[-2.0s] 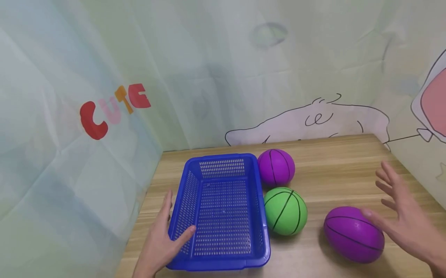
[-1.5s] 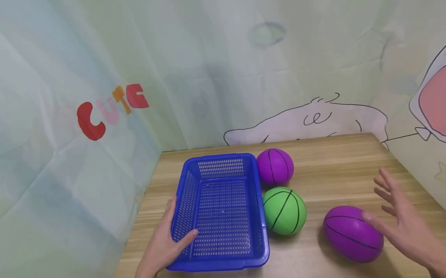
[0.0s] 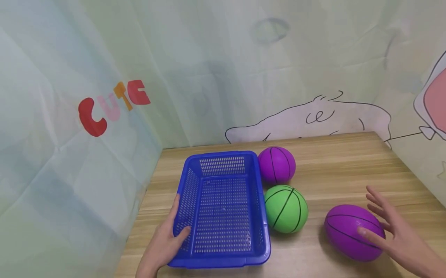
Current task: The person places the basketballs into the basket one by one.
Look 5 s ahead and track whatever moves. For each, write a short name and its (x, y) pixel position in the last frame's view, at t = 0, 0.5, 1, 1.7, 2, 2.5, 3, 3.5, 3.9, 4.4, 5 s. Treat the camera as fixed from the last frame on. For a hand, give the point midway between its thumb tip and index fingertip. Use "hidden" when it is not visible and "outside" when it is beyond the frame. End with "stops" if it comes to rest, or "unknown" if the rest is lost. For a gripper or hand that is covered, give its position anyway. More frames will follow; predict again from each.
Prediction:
purple basketball: (355, 232) (355, 232) (355, 232) (356, 233) (357, 234) (359, 232) (363, 214) (355, 199) (339, 190) (316, 185) (288, 188)
right hand: (353, 206) (347, 214) (345, 217) (347, 220) (347, 222) (348, 220) (354, 205) (349, 191) (333, 183) (310, 178) (281, 182)

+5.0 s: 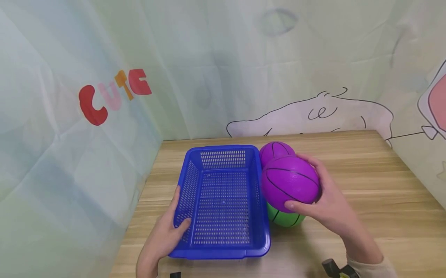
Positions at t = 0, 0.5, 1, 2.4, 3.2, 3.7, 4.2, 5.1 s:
purple basketball: (291, 184) (276, 187) (257, 192) (234, 214) (233, 218) (233, 220) stops
right hand: (283, 177) (268, 180) (249, 188) (223, 211) (223, 216) stops

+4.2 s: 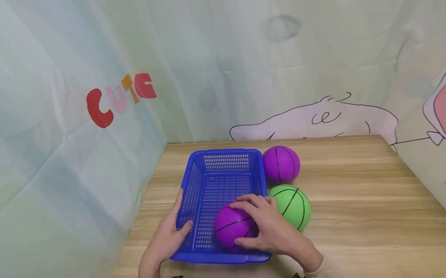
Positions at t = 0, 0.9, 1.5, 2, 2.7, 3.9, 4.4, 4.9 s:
right hand: (224, 222) (225, 220) (227, 216) (231, 207) (248, 191) (304, 172) (313, 170) (309, 171)

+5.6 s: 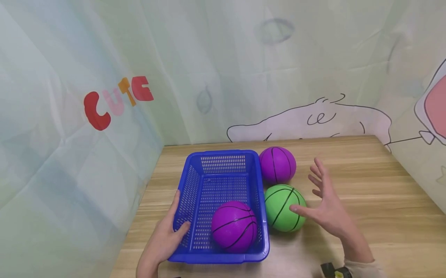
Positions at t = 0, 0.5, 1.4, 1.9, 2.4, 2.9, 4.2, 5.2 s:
green basketball: (286, 208) (286, 208) (286, 208) (286, 208) (284, 207) (285, 207) (293, 191) (268, 171)
right hand: (294, 181) (288, 187) (280, 195) (278, 197) (277, 198) (277, 200) (286, 185) (262, 168)

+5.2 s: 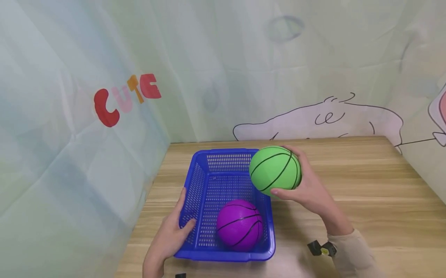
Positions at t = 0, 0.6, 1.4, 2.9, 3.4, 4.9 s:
green basketball: (275, 171) (263, 167) (252, 169) (243, 176) (239, 178) (236, 178)
right hand: (269, 167) (256, 164) (245, 166) (234, 171) (231, 172) (242, 172)

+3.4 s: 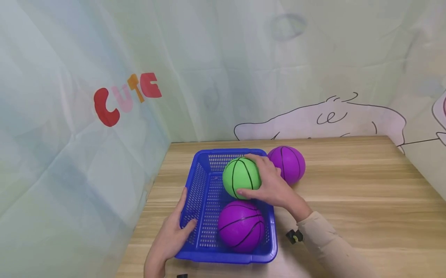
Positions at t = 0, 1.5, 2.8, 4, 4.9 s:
right hand: (233, 173) (244, 172) (309, 147) (297, 129) (280, 151)

